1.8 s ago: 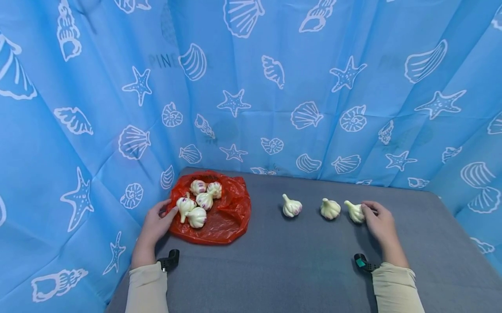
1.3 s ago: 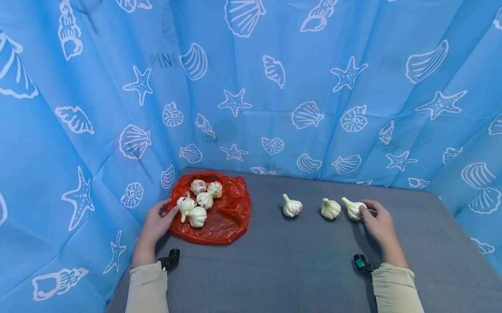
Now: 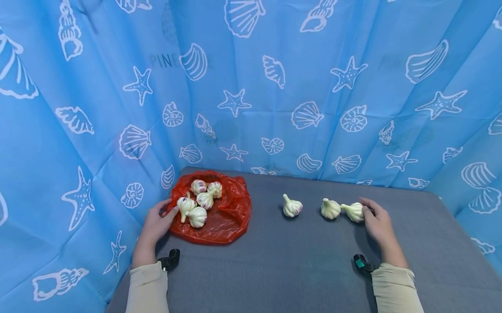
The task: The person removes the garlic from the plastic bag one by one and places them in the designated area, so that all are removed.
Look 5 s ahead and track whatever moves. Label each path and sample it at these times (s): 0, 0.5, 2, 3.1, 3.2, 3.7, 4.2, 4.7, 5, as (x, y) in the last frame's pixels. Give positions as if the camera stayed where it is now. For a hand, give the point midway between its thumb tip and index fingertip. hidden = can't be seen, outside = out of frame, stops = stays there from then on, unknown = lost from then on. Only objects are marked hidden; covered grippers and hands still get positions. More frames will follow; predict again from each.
white garlic bulb: (197, 217) (197, 217) (197, 217) (197, 217) (197, 217) (198, 217) (198, 218) (199, 219) (207, 217)
right hand: (368, 202) (368, 200) (260, 199) (197, 217) (195, 217) (196, 220) (197, 220) (202, 217) (212, 215)

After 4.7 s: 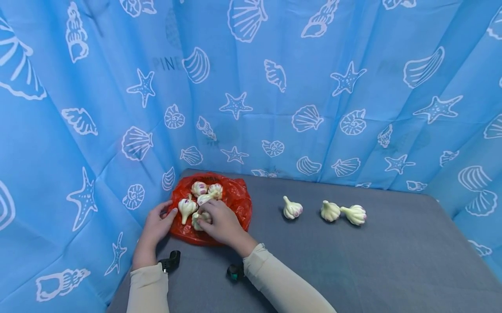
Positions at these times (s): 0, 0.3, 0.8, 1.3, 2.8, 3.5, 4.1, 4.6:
white garlic bulb: (200, 221) (208, 219) (250, 215) (308, 213) (377, 217) stops
right hand: (203, 218) (213, 216) (258, 213) (318, 210) (388, 212) (383, 214) (383, 212) (373, 196)

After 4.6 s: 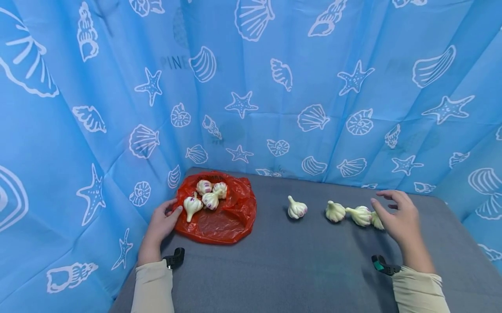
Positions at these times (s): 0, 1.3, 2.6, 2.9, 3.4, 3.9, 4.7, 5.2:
right hand: (379, 197) (266, 188) (226, 197) (227, 195) (220, 190) (218, 194) (220, 199) (222, 201)

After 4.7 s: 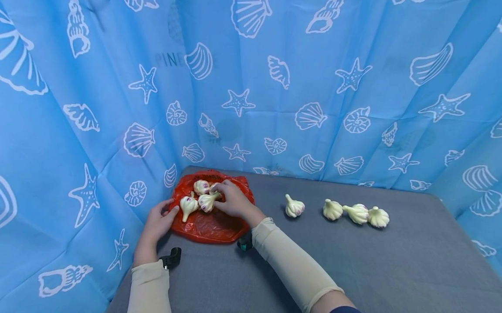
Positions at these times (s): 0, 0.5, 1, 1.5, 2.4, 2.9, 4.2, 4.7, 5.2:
white garlic bulb: (207, 203) (206, 204) (209, 207) (220, 205) (269, 220) (287, 231) (296, 236) (291, 244) (291, 244)
right hand: (217, 198) (219, 200) (219, 201) (232, 199) (283, 215) (303, 225) (312, 228) (312, 227) (306, 225)

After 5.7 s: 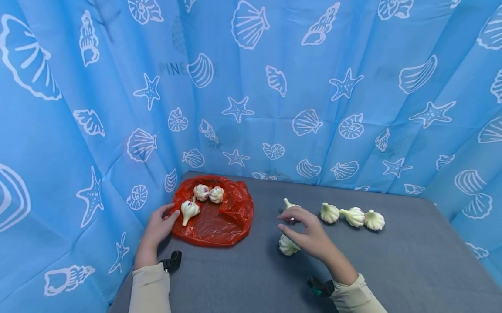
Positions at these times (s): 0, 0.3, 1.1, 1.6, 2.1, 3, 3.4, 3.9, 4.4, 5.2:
white garlic bulb: (190, 210) (190, 210) (190, 210) (190, 210) (189, 210) (190, 210) (196, 207) (256, 210) (322, 226) (326, 239)
right hand: (283, 223) (266, 221) (225, 212) (207, 208) (198, 206) (197, 210) (204, 206) (265, 211) (331, 225) (334, 236)

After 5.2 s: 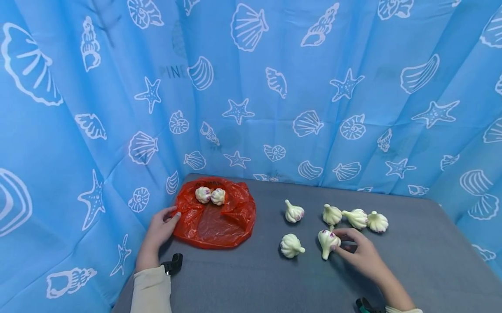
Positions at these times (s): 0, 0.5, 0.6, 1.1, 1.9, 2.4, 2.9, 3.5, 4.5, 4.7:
white garlic bulb: (218, 197) (218, 197) (218, 197) (218, 197) (218, 197) (217, 196) (218, 199) (217, 200) (249, 194) (281, 200)
right hand: (336, 238) (335, 238) (335, 236) (310, 221) (224, 197) (216, 195) (216, 201) (220, 202) (257, 196) (289, 203)

